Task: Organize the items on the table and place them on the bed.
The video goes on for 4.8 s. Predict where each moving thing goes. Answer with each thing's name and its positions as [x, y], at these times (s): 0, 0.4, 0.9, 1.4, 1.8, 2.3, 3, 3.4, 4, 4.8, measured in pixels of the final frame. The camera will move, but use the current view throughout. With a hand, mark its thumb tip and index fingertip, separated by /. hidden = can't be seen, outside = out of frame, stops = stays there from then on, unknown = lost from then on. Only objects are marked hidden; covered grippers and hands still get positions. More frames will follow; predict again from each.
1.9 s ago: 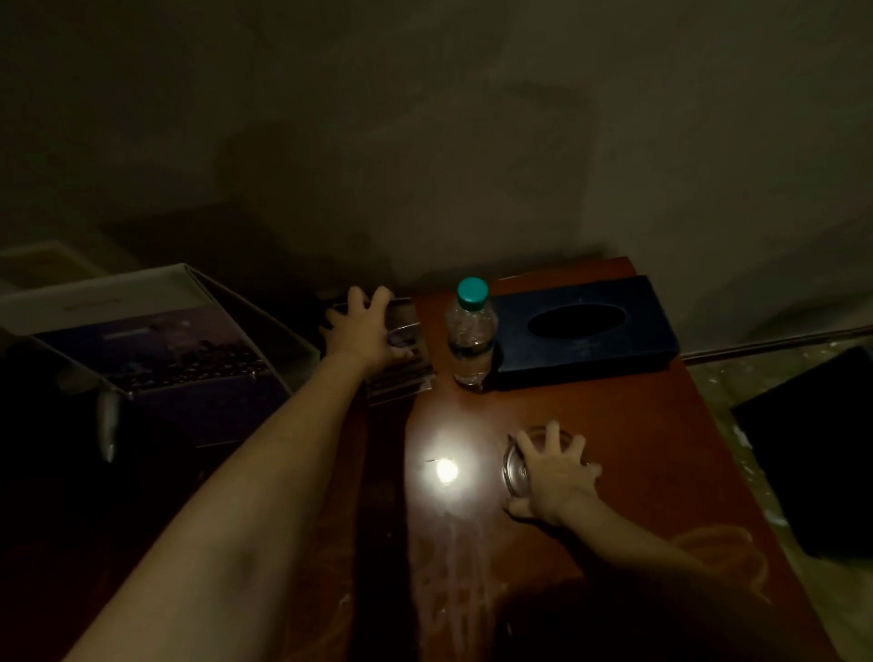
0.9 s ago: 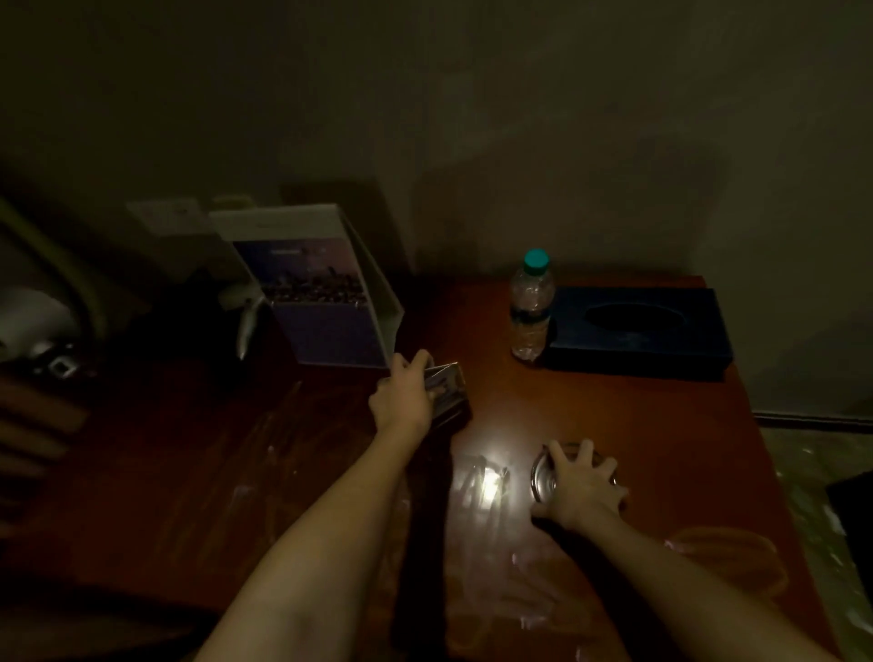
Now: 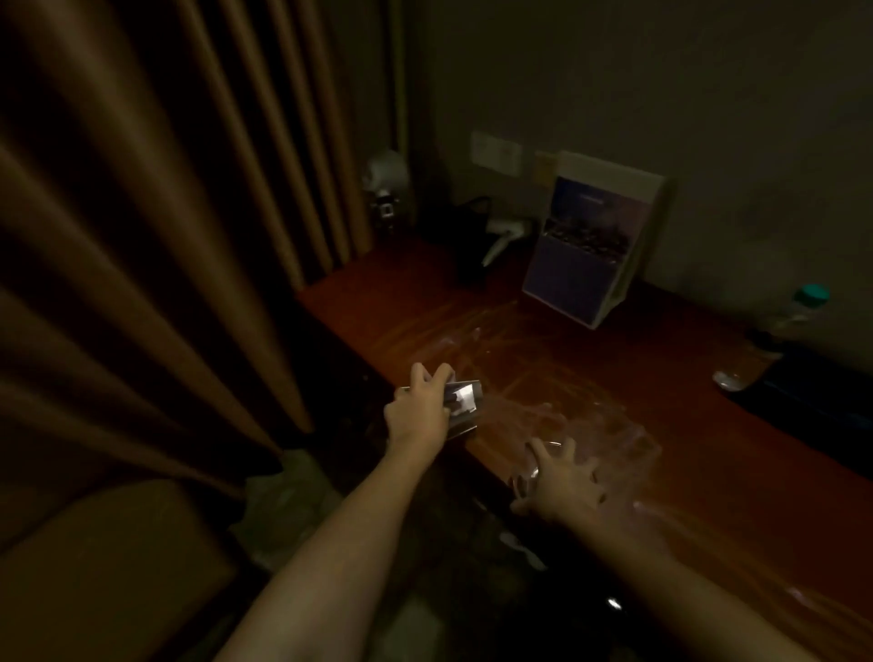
clear acrylic card stand: [457, 407] [220, 522] outside outside hidden hidden hidden hidden hidden hidden
round glass ashtray: [543, 471] [354, 522] outside outside outside outside outside outside stops
left hand: [444, 406]/[446, 379] [197, 528]/[182, 512] outside unknown
right hand: [505, 505]/[523, 439] [319, 579]/[318, 493] outside outside outside outside outside outside outside unknown

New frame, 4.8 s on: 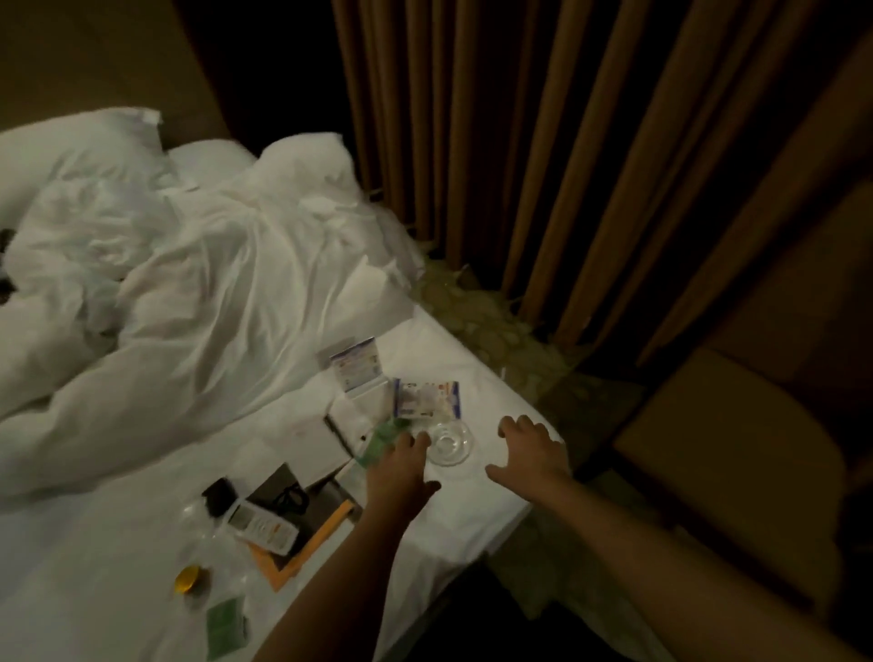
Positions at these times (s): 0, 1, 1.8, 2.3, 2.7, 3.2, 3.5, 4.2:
left hand: [441, 480]/[426, 436] outside outside outside outside outside outside outside
right hand: [482, 461]/[499, 426] outside outside unknown

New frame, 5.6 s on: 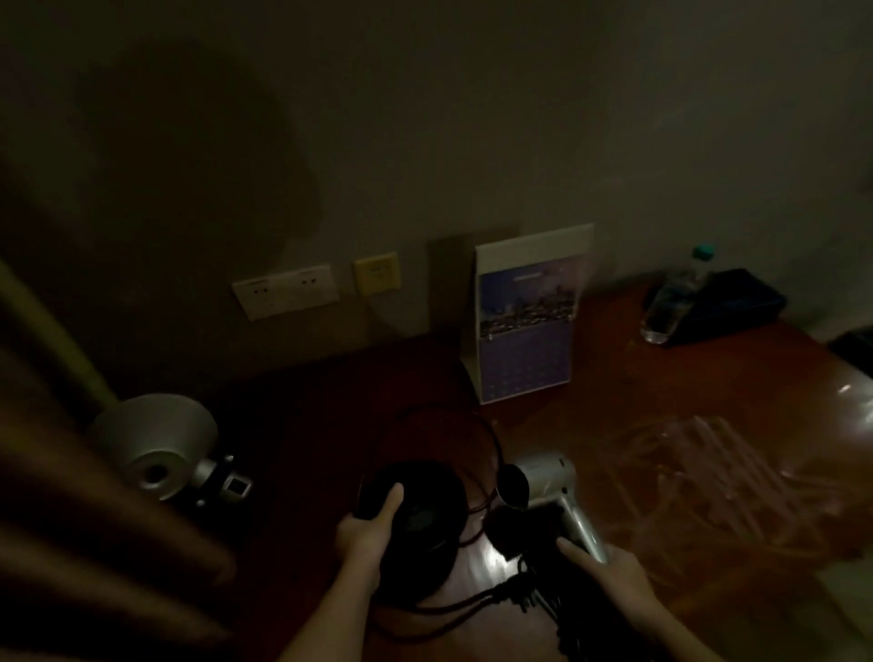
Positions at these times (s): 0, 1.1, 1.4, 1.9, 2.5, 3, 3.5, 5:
black round kettle base with cord: [413, 525] outside outside hidden hidden hidden hidden hidden
silver hair dryer: [548, 486] outside hidden hidden hidden hidden hidden hidden
left hand: [403, 483]/[378, 510] outside outside unknown
right hand: [554, 548]/[569, 574] outside outside unknown

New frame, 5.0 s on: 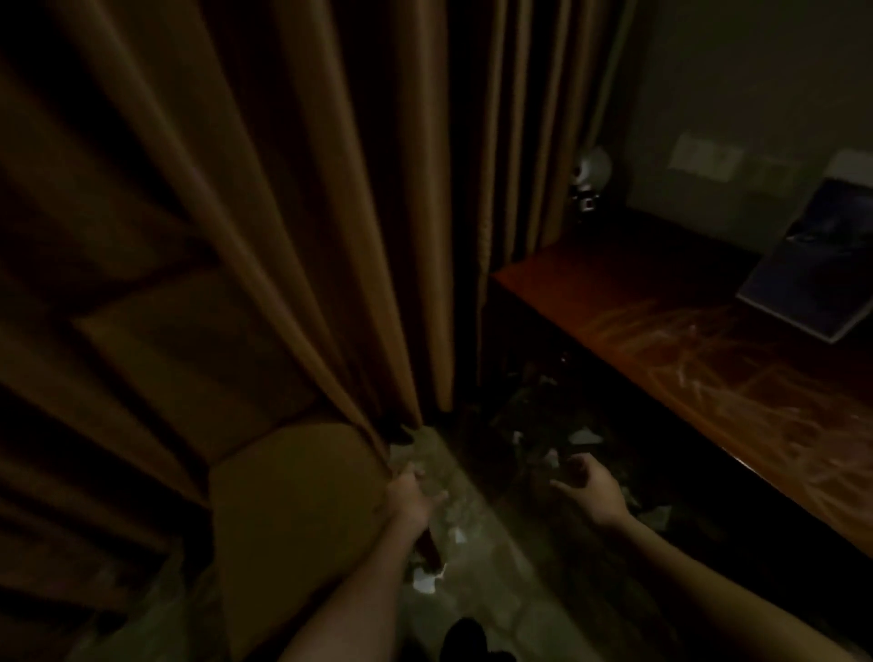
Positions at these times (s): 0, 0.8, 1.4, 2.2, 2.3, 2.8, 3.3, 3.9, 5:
purple cityscape desk calendar: [818, 252] [818, 252] [818, 252] outside outside outside outside [846, 431] [858, 619]
left hand: [447, 494]/[427, 481] [791, 405]/[785, 382] [860, 322]/[837, 262] outside outside outside outside [859, 360]/[842, 357] outside
right hand: [551, 485]/[566, 461] outside outside outside outside outside outside outside outside

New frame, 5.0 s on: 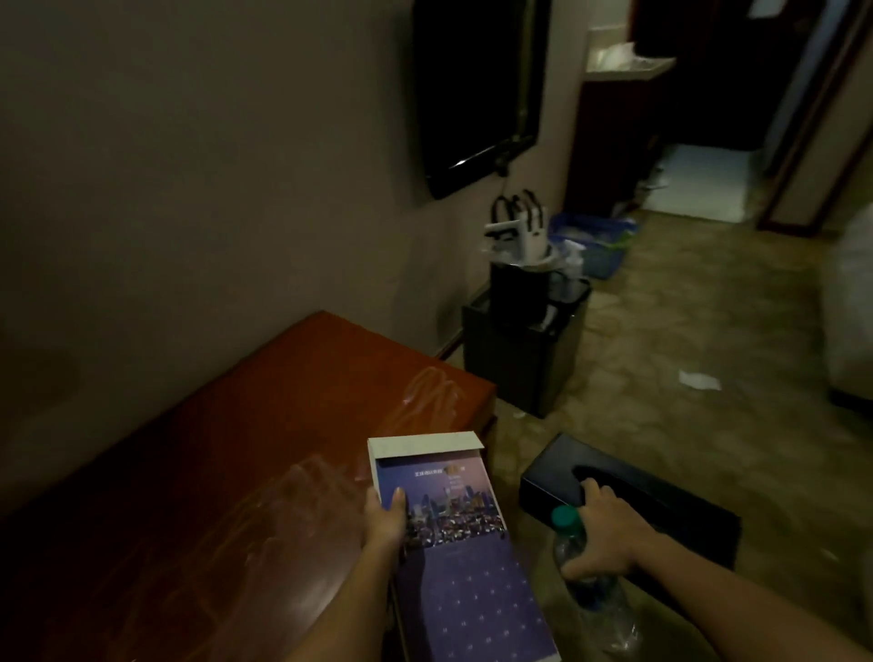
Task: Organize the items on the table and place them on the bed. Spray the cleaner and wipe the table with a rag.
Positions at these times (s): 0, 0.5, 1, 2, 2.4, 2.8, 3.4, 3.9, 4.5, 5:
purple cityscape desk calendar: [454, 539] [763, 535] outside outside outside outside outside outside outside hidden
water bottle with teal cap: [591, 580] outside outside outside outside outside outside outside hidden hidden
dark blue tissue box: [632, 510] outside outside outside hidden outside outside outside hidden hidden
left hand: [401, 490]/[385, 485] [695, 459]/[679, 455] outside outside outside outside outside outside outside [796, 307]/[783, 308]
right hand: [554, 563]/[578, 521] outside outside outside outside outside outside outside outside outside

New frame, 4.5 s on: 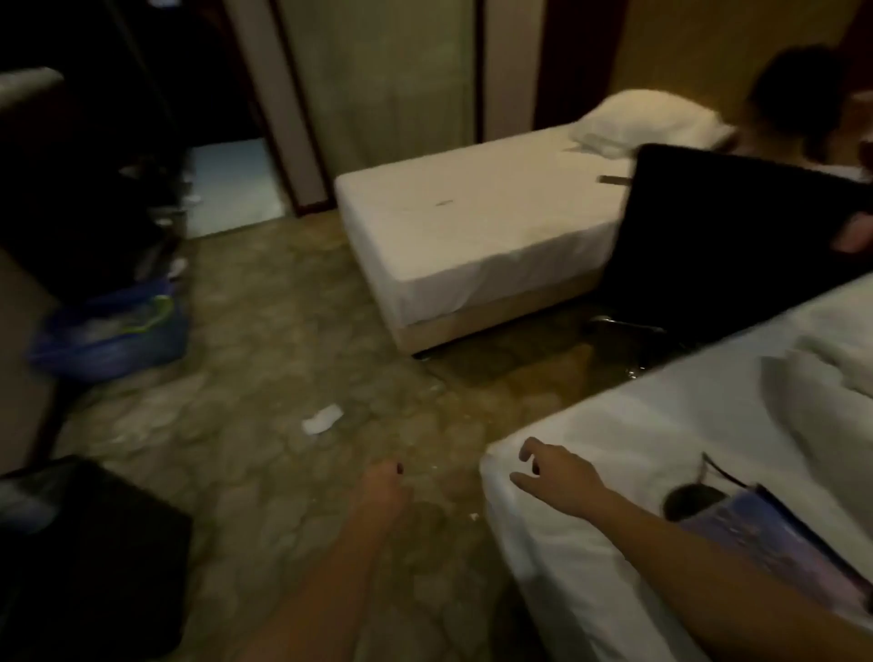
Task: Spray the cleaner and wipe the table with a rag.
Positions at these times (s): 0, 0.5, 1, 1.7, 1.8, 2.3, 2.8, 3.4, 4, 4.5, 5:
left hand: [409, 482]/[403, 476] [154, 499]/[149, 500] [29, 507]/[10, 518] outside outside outside outside outside outside outside outside
right hand: [507, 466]/[518, 453] [240, 443]/[254, 434] [99, 422]/[100, 411] outside outside outside outside outside outside outside outside

